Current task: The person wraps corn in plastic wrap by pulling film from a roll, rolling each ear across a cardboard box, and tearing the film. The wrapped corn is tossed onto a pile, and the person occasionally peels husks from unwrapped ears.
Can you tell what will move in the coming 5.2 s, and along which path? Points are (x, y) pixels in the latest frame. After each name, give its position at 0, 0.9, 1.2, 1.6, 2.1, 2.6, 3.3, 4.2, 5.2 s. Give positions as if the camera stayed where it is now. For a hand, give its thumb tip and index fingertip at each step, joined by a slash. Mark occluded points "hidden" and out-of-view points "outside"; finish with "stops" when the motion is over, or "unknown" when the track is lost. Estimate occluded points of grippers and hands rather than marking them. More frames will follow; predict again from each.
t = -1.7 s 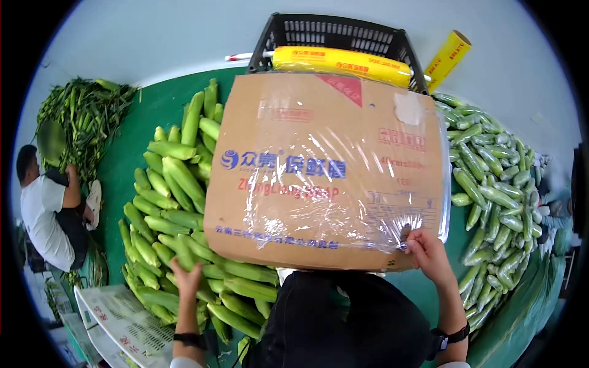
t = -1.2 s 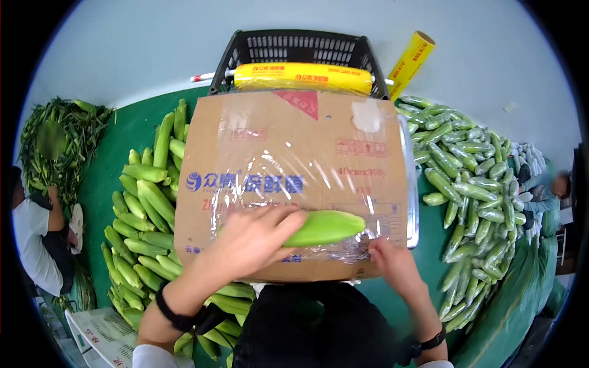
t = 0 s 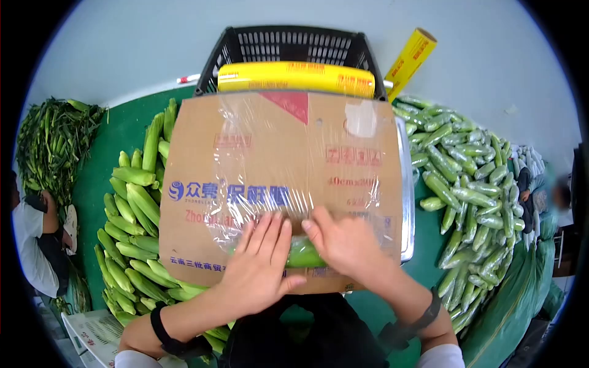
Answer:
green ear of corn: (296, 251) (337, 274) (310, 230) (302, 216) (358, 229) (384, 251) (504, 234) hidden hidden
clear plastic film sheet: (290, 170) (302, 127) (287, 119) (287, 119) (287, 119) (287, 119) (287, 119) (287, 119) (273, 206)
left hand: (297, 263)/(287, 218) (280, 145)/(274, 109) (298, 174)/(300, 125) (245, 149)/(252, 150) (306, 269)/(306, 211) (326, 271)/(325, 244) (254, 243)/(254, 201) (195, 183)/(185, 146) (200, 301)/(194, 292)
right hand: (315, 227)/(326, 223) (340, 293)/(343, 271) (336, 212)/(289, 251) (342, 220)/(315, 230) (428, 198)/(410, 208) (443, 201)/(441, 197) (501, 234)/(500, 235) (418, 199)/(432, 156) (383, 264)/(382, 265)

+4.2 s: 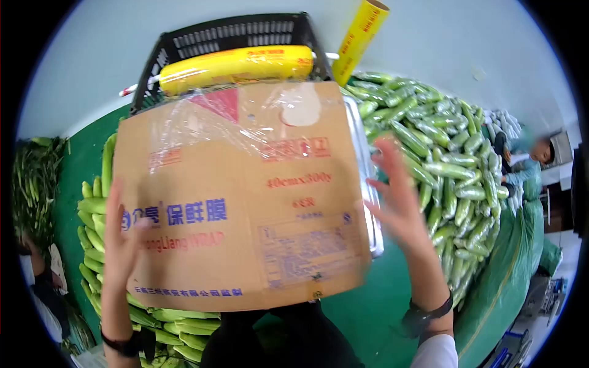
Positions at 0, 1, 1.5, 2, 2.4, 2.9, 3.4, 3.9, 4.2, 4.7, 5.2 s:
green ear of corn: hidden (125, 284) (134, 268) (205, 289) (245, 255) (238, 235) (198, 211) (232, 342) (272, 308) (199, 248) (251, 286)
clear plastic film sheet: (225, 124) (223, 217) (228, 207) (225, 193) (223, 177) (213, 162) (212, 150) (219, 143) (219, 131) stops
left hand: (130, 214)/(116, 178) (175, 324)/(167, 316) (147, 281)/(135, 273) (194, 307)/(187, 273) (231, 274)/(240, 246) (213, 210)/(211, 209) (204, 163)/(197, 117) (206, 174)/(205, 127) (238, 252)/(234, 200) (128, 176)/(150, 183) (202, 262)/(235, 294)
right hand: (374, 195)/(387, 139) (348, 268)/(347, 269) (347, 269)/(345, 267) (341, 271)/(342, 267) (283, 255)/(288, 227) (262, 223)/(278, 210) (232, 218)/(224, 186) (283, 339)/(287, 305) (292, 283)/(277, 295) (255, 262)/(238, 264) (281, 236)/(259, 205)

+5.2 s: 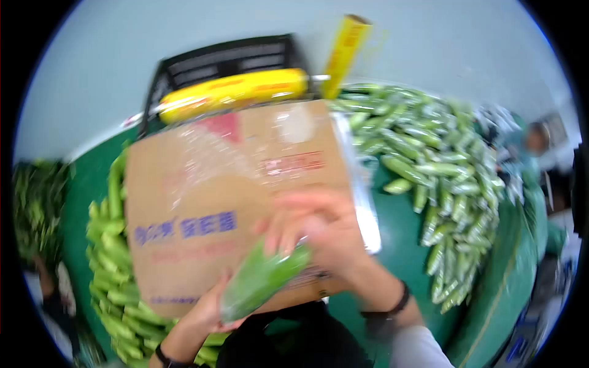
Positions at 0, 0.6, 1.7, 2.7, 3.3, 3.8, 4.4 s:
green ear of corn: (263, 276) (416, 212) hidden hidden hidden hidden hidden
green ear of corn: hidden hidden hidden (176, 333) (152, 330) (255, 254) (229, 243)
clear plastic film sheet: (216, 152) (216, 152) (222, 151) (242, 208) (237, 218) (219, 193) (222, 172)
left hand: (216, 267)/(247, 294) (275, 271)/(277, 229) (165, 182)/(164, 179) (169, 322)/(146, 320) (158, 347)/(150, 313) (243, 272)/(256, 238) (198, 223)/(197, 216)
right hand: (285, 224)/(267, 204) (405, 226)/(384, 218) (304, 166)/(303, 156) (348, 263)/(349, 266) (348, 266)/(350, 266) (314, 264)/(311, 247) (254, 229)/(262, 216)

